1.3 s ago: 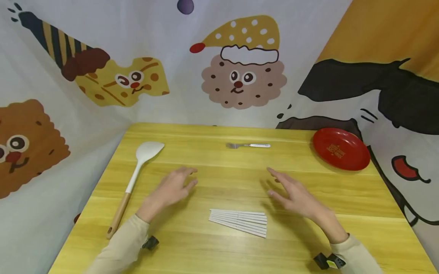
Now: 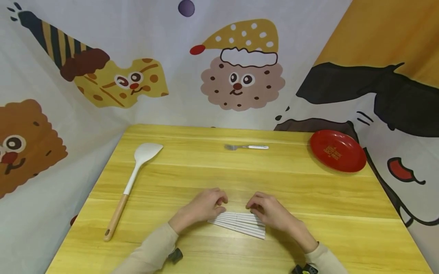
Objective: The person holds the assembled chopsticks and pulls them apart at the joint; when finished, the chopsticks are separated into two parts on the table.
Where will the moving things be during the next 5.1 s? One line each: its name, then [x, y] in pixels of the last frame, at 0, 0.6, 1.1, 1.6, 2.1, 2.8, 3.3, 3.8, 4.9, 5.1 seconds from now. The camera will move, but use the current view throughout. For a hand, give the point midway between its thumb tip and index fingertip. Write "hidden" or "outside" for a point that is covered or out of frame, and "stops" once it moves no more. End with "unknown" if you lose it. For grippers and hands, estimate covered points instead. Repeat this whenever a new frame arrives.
white chopstick tip half: [227, 213] [228, 213] [225, 208] [229, 187] [229, 181] [201, 168] [184, 160] [206, 153] [218, 157] [218, 157]
white chopstick handle half: [247, 214] [246, 214] [244, 209] [248, 187] [245, 181] [273, 178] [291, 176] [273, 163] [261, 158] [261, 158]
left hand: [227, 208] [228, 210] [228, 210] [233, 190] [234, 184] unknown
right hand: [250, 211] [248, 213] [245, 210] [248, 187] [239, 184] unknown

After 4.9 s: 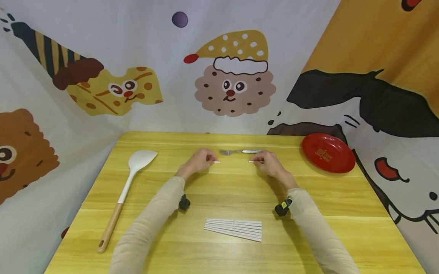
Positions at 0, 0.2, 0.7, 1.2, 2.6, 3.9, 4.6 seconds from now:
white chopstick tip half: hidden hidden hidden [220, 220] [222, 215] [182, 170] [205, 164]
white chopstick handle half: hidden hidden hidden [247, 222] [242, 215] [279, 180] [262, 167]
left hand: [216, 163] [216, 163] [216, 168] [219, 201] [222, 217] [188, 174] [206, 165]
right hand: [253, 162] [253, 162] [254, 164] [249, 195] [242, 216] [275, 182] [263, 167]

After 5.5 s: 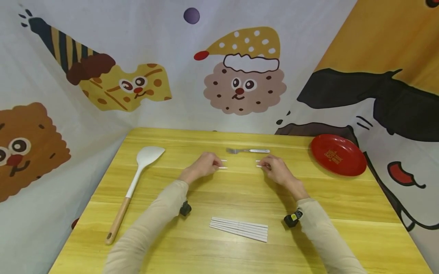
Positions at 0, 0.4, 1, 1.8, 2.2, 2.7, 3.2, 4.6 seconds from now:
left hand: [221, 168] [220, 167] [219, 166] [220, 179] [223, 205] [230, 220] [230, 220] unknown
right hand: [262, 167] [263, 166] [262, 165] [259, 189] [256, 210] [250, 224] [248, 223] unknown

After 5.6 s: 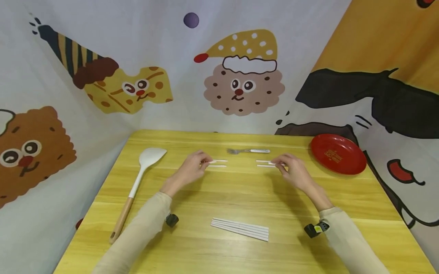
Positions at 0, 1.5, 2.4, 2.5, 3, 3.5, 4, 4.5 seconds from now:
white chopstick tip half: [209, 162] [222, 171] stops
white chopstick handle half: [274, 164] [266, 171] [270, 172] stops
left hand: [212, 163] [224, 174] [225, 177] [228, 179] [233, 203] [234, 220] stops
right hand: [277, 164] [265, 173] [264, 173] [263, 175] [255, 194] [251, 216] [248, 226] [247, 225]

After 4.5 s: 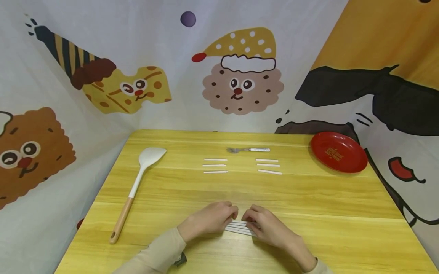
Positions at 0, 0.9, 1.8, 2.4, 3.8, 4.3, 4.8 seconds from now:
white chopstick tip half: [231, 221] [229, 201] [186, 173] [209, 174] [221, 179] [221, 179] [214, 179]
white chopstick handle half: [249, 222] [248, 201] [294, 183] [276, 176] [266, 178] [266, 178] [270, 178]
left hand: [234, 220] [238, 206] [192, 175] [212, 175] [222, 180] stops
right hand: [246, 225] [247, 203] [287, 184] [276, 176] [265, 179] [265, 178] [268, 177]

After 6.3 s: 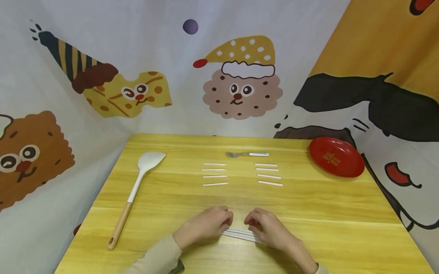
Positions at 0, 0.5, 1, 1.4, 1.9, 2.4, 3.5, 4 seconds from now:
white chopstick tip half: [229, 229] [228, 225] [229, 201] [231, 190] [231, 198] hidden [220, 186] [220, 190]
white chopstick handle half: [248, 231] [248, 226] [248, 202] [248, 191] [246, 199] hidden [267, 188] [266, 190]
left hand: [229, 228] [229, 225] [233, 205] [237, 194] [233, 202] unknown
right hand: [248, 228] [244, 227] [246, 204] [243, 194] [243, 202] unknown

